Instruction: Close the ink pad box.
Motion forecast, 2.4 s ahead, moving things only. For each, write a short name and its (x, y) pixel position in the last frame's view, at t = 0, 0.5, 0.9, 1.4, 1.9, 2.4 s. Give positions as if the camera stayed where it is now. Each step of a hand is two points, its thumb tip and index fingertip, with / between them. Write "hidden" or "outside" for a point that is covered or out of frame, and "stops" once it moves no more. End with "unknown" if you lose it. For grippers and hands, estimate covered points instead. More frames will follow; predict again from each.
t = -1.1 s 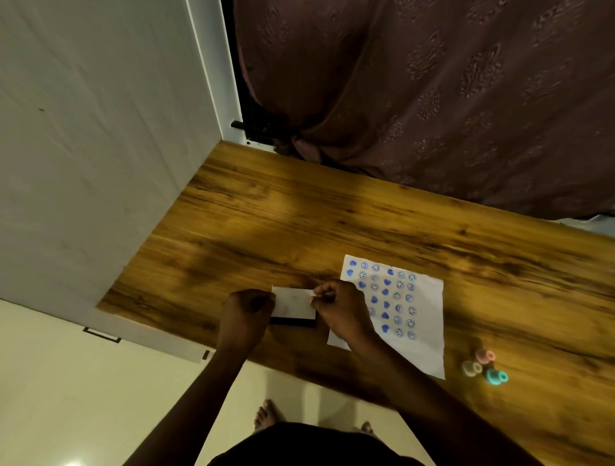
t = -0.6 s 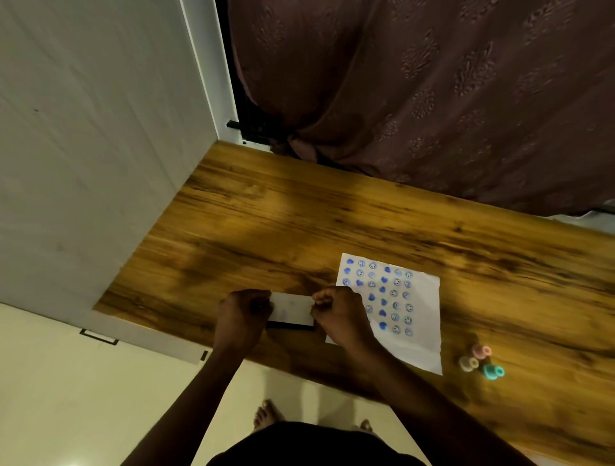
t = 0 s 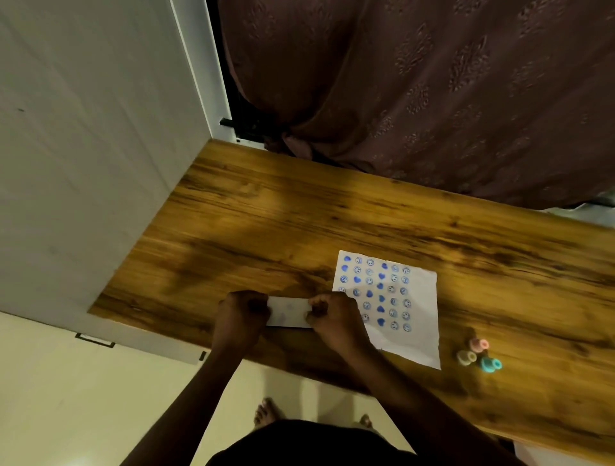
ink pad box with white lid: (288, 312) (289, 311) (335, 284) (455, 289) (487, 312) (485, 313)
left hand: (266, 308)/(267, 304) (268, 306)/(268, 301) (312, 282)/(309, 271) (431, 285)/(429, 272) (463, 306)/(462, 295) (464, 307)/(461, 294)
right hand: (308, 310)/(310, 298) (308, 315)/(310, 301) (356, 293)/(357, 275) (482, 303)/(482, 285) (517, 325)/(508, 309) (515, 328)/(506, 314)

